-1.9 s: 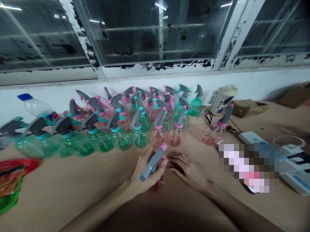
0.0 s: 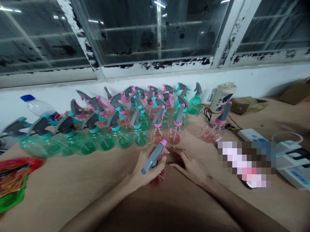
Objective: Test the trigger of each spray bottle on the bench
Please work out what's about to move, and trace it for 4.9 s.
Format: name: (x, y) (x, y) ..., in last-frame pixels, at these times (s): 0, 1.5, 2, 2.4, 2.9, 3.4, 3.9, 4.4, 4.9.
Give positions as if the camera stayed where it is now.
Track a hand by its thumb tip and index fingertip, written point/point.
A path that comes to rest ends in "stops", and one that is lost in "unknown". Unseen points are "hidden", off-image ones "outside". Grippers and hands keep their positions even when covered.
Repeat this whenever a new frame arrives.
pink spray bottle with grey head: (156, 166) (157, 165) (166, 167) (168, 167) (174, 168) (196, 167) (196, 162) (199, 131) (197, 126)
left hand: (163, 157)/(167, 154) (169, 163)/(169, 148) (175, 165)/(174, 152) (177, 162)/(176, 155) (183, 164)/(182, 150) (211, 166)/(204, 153) (204, 175)/(194, 140) (178, 182)/(183, 174) (178, 180)/(184, 174)
right hand: (173, 164)/(173, 150) (166, 186)/(166, 158) (163, 197)/(164, 156) (163, 196)/(164, 159) (164, 196)/(168, 159) (181, 189)/(192, 159) (188, 179)/(194, 161) (195, 141)/(203, 129) (201, 133)/(207, 125)

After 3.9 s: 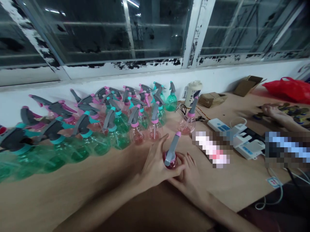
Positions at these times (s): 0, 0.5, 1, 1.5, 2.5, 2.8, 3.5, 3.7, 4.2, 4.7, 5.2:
pink spray bottle with grey head: (171, 157) (175, 128) (172, 123) stops
pink spray bottle with grey head: (189, 121) (189, 121) (189, 121) (188, 120) (149, 171) (147, 170) (140, 169) (139, 169) (140, 166) stops
left hand: (179, 167)/(169, 136) (159, 179)/(163, 170) (159, 177)/(164, 170) (159, 176)/(163, 169) (154, 180)/(147, 147) (155, 161)/(157, 151) (150, 155)/(152, 157) (149, 155)/(152, 156) (152, 159)/(153, 152) (151, 159)/(153, 155) (151, 160)/(154, 148)
right hand: (167, 174)/(171, 156) (172, 137)/(179, 125) (177, 129)/(181, 121) (188, 116)/(188, 114) (149, 179)/(154, 169) (147, 187)/(147, 164) (162, 160)/(158, 152) (162, 160)/(158, 152) (163, 160)/(158, 152) stops

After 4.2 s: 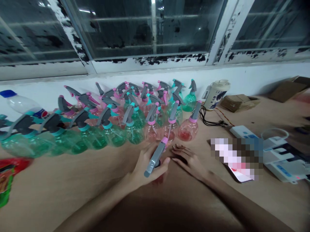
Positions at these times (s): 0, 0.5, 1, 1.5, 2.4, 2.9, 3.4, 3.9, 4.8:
pink spray bottle with grey head: (157, 165) (157, 165) (157, 164) (157, 164) (157, 165) (156, 165) (157, 164) (157, 164) (165, 173)
left hand: (167, 158)/(169, 151) (166, 159)/(168, 155) (166, 159)/(171, 148) (167, 161)/(171, 148) (167, 159)/(168, 149) (166, 154)/(164, 155) (166, 156)/(165, 146) (169, 156)/(167, 155) (162, 177)/(156, 151)
right hand: (175, 160)/(171, 151) (175, 160)/(172, 153) (176, 160)/(172, 153) (176, 160)/(172, 154) (176, 160)/(173, 154) (176, 160)/(173, 153) (176, 160)/(173, 153) (176, 160)/(172, 155) (162, 188)/(164, 166)

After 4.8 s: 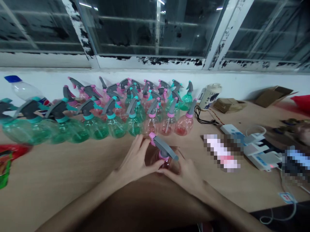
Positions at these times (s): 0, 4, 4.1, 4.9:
pink spray bottle with grey head: (164, 157) (202, 122) stops
green spray bottle with grey head: (11, 126) (164, 145) (165, 145) (166, 147)
left hand: (161, 160)/(156, 139) (163, 156)/(159, 139) (164, 156)/(161, 139) (169, 169)/(160, 145)
right hand: (160, 169)/(163, 152) (155, 147)/(166, 127) (156, 145)/(166, 127) (163, 145)/(157, 134)

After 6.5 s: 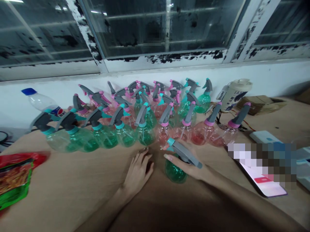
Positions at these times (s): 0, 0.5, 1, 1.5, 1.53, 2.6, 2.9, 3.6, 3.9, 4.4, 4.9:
green spray bottle with grey head: (178, 164) (179, 164) (179, 164) (179, 164) (179, 164) (179, 165) (177, 164) (180, 165) (179, 168) (178, 168) (179, 170)
right hand: (168, 156)/(166, 150) (169, 155)/(166, 151) (169, 156)/(164, 150) (169, 157)/(171, 156) (169, 157)/(172, 158) (168, 153)/(175, 161) (169, 155)/(163, 151) (171, 156)/(172, 158) (169, 160)/(164, 153) (169, 159)/(162, 149) (169, 161)/(169, 162)

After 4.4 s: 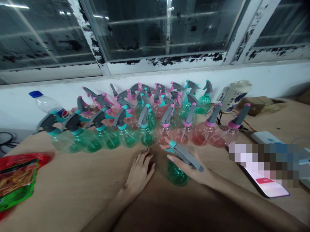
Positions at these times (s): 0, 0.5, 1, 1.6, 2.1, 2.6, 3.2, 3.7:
green spray bottle with grey head: (180, 167) (181, 169) (179, 171) (181, 174) (179, 174) (179, 175) (180, 178) (142, 196)
left hand: (152, 164)/(154, 156) (153, 164)/(154, 156) (153, 164)/(154, 156) (153, 164)/(154, 156) (153, 164)/(155, 156) (154, 164)/(155, 155) (155, 173)/(158, 162) (155, 206)/(146, 179)
right hand: (171, 158)/(164, 149) (171, 160)/(171, 162) (169, 163)/(162, 147) (169, 166)/(167, 165) (169, 169)/(161, 147) (169, 168)/(160, 152) (168, 172)/(164, 162) (119, 212)/(121, 171)

